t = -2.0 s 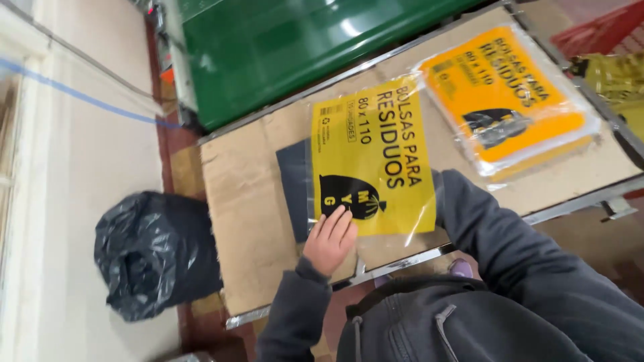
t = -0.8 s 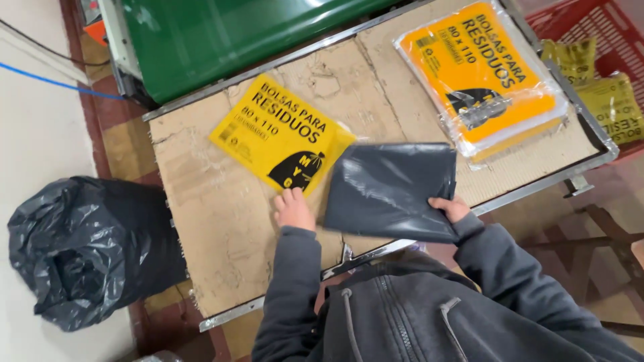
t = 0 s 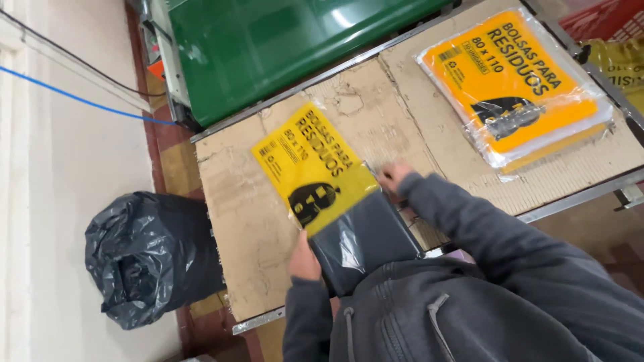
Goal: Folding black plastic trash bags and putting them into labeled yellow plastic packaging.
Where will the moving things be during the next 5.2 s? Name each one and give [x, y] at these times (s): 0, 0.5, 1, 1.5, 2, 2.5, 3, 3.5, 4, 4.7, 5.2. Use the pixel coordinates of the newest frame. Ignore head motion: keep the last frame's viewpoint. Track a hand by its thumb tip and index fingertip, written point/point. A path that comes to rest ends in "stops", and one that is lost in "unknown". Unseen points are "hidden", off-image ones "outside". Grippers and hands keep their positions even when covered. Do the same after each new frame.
yellow printed plastic package: [314, 168] [347, 208] [485, 132] outside stops
black plastic trash bags: hidden hidden hidden hidden hidden outside [304, 67] [340, 164] [352, 158] [335, 144] [346, 140]
left hand: [309, 247]/[303, 229] [369, 267]/[371, 259] [373, 217]/[372, 208] [408, 214]/[406, 208] [348, 146]/[347, 147] [295, 95]/[305, 92] [289, 162]/[300, 152] [234, 211]/[242, 200] [280, 221]/[269, 231] [303, 195]/[284, 186] [330, 113]/[326, 103]
right hand: [377, 177]/[382, 178] [447, 245]/[444, 209] outside [525, 146]/[528, 145] [419, 172]/[425, 169] [407, 172]/[413, 173] [425, 158]/[427, 152] [482, 213]/[475, 213] [454, 145]/[463, 145] [423, 129]/[432, 114] [374, 57]/[386, 50]

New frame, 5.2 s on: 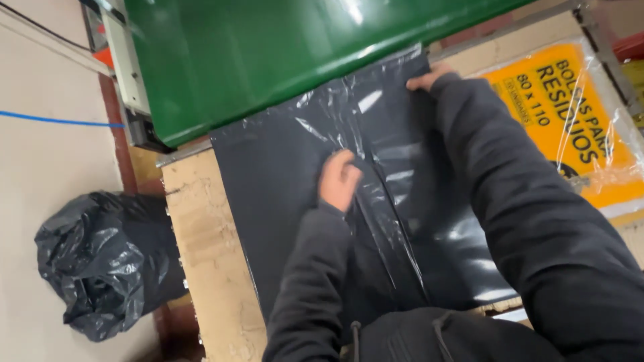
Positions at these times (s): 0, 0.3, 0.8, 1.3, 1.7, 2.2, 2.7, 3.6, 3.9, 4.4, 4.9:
black plastic trash bags: [367, 196] [370, 232] [372, 244] [375, 273] [382, 265] [407, 253] [408, 246] [620, 350] [586, 324] [588, 329] [447, 245]
yellow printed plastic package: [563, 126] [563, 126] [563, 126] [563, 126] [563, 126] [563, 126] [563, 126] [563, 126] [551, 138] [572, 164] [541, 252]
left hand: [352, 168]/[348, 152] [213, 189]/[264, 175] [250, 196]/[246, 188] [273, 327]/[279, 313] [374, 256]/[354, 227] [325, 313]/[322, 302] [347, 255]/[348, 261] outside/[637, 300] [603, 233]/[606, 218] [616, 216]/[612, 210] outside
right hand: [410, 80]/[425, 69] [458, 129]/[455, 122] [432, 128]/[432, 116] [494, 262]/[489, 252] [377, 240]/[382, 208] [387, 306]/[375, 278] [439, 272]/[426, 270] [571, 313]/[566, 283] [549, 313]/[539, 298] [554, 321]/[547, 296] [497, 240]/[487, 223]

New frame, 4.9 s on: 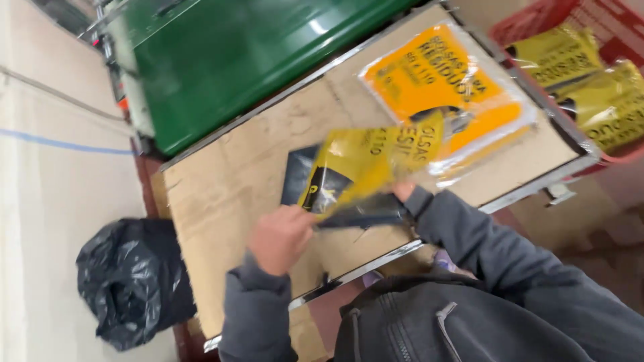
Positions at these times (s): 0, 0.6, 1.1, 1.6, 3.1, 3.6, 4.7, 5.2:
black plastic trash bags: [337, 191] [390, 125] [350, 246] [301, 243] hidden hidden hidden hidden
yellow printed plastic package: [372, 166] [273, 168] [272, 168] [260, 172] [496, 121] [545, 58] stops
left hand: [308, 226]/[311, 219] [277, 236]/[274, 230] [278, 217]/[271, 210] [250, 245]/[246, 238] [320, 233]/[324, 240] [345, 231]/[345, 235] [272, 163]/[273, 164] [260, 130]/[266, 133]
right hand: [383, 184]/[377, 174] [408, 147]/[418, 133] [389, 250]/[386, 239] [341, 255]/[340, 259] [608, 135]/[625, 122] [448, 129]/[452, 128] [357, 179]/[365, 177] [362, 177]/[367, 176]

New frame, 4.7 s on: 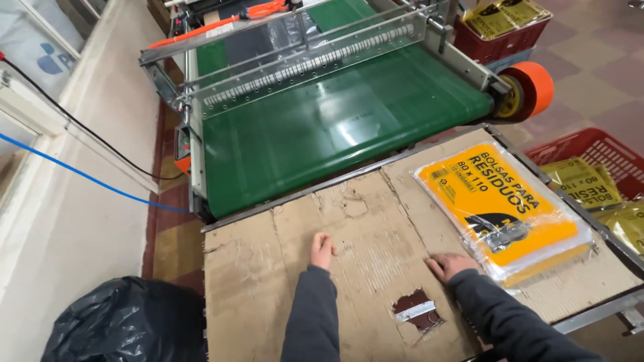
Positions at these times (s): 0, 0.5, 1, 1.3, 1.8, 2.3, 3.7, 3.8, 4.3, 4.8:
black plastic trash bags: hidden hidden [298, 94] [298, 94] [314, 183] [347, 265] [357, 262] [360, 260] [361, 245] [359, 279]
left hand: [331, 234]/[332, 234] [320, 201]/[324, 204] [301, 191]/[319, 190] [288, 198]/[305, 188] [294, 288]/[276, 277] [230, 220]/[230, 203] [376, 229]/[364, 207] [374, 225]/[363, 205] [326, 201]/[332, 198] [248, 251]/[252, 256]
right hand: [428, 260]/[433, 259] [435, 258]/[438, 258] [433, 255]/[437, 257] [433, 255]/[441, 260] [430, 230]/[444, 201] [476, 250]/[468, 243] [390, 172]/[405, 156] [390, 171]/[405, 162] [394, 160]/[393, 154] [440, 213]/[426, 209]

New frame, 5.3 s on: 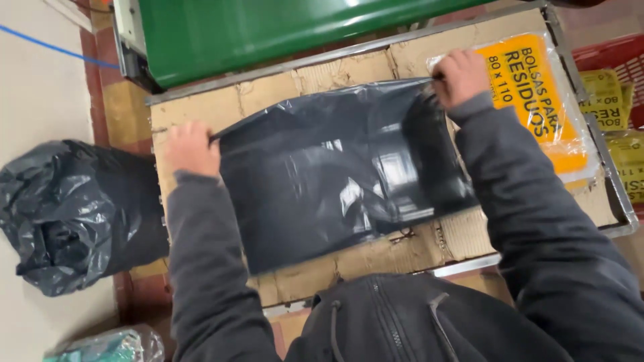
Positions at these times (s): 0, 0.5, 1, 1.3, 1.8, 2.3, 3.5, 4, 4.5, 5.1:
black plastic trash bags: [337, 171] [340, 190] [351, 190] [376, 205] [413, 206] [449, 213] [552, 271] [553, 252] [361, 175] [584, 217]
yellow printed plastic package: [523, 109] [523, 109] [523, 109] [523, 109] [523, 109] [523, 109] [534, 114] [594, 140] [442, 206] [397, 142]
left hand: [220, 144]/[213, 139] [293, 247]/[285, 232] [303, 254]/[281, 218] [327, 278]/[324, 275] [354, 206]/[346, 207] [428, 164]/[417, 148] [554, 167]/[551, 164] [597, 201]/[595, 195] [409, 266]/[410, 266] [381, 204]/[382, 202]
right hand: [435, 89]/[437, 82] [419, 201]/[417, 190] [393, 178]/[404, 146] [354, 268]/[344, 238] [424, 249]/[417, 245] [500, 237]/[503, 231] [548, 278]/[540, 269] [569, 270]/[559, 262] [469, 183]/[466, 173] [602, 263]/[612, 249]

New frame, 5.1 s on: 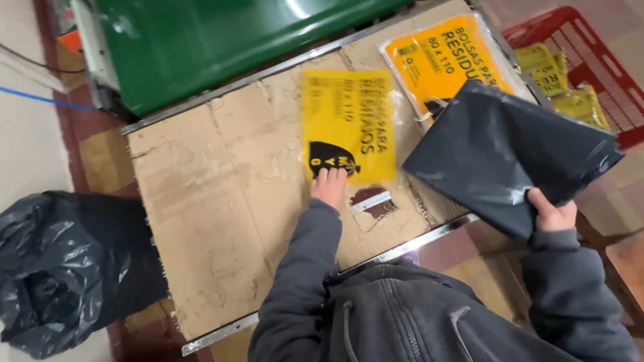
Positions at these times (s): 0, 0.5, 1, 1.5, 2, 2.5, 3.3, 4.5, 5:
black plastic trash bags: [513, 156] [409, 214] [349, 222] [356, 232] hidden hidden hidden hidden hidden
yellow printed plastic package: [349, 126] [320, 112] [303, 128] [307, 151] [351, 212] [435, 229] [573, 125] stops
black plastic trash bags: hidden hidden hidden hidden hidden hidden hidden [253, 4] [270, 106]
left hand: [341, 179]/[341, 178] [336, 176]/[335, 169] [288, 199]/[287, 191] [298, 241]/[298, 220] [367, 298]/[377, 290] [384, 266]/[388, 259] [364, 277]/[369, 289] [248, 98]/[257, 89] [273, 218]/[256, 206]
right hand: [533, 189]/[540, 177] [451, 221]/[445, 219] [407, 234]/[400, 233] [379, 175]/[381, 178] [444, 247]/[447, 245] [609, 240]/[618, 227] [463, 238]/[468, 246] [382, 147]/[392, 148] [399, 130]/[415, 98]

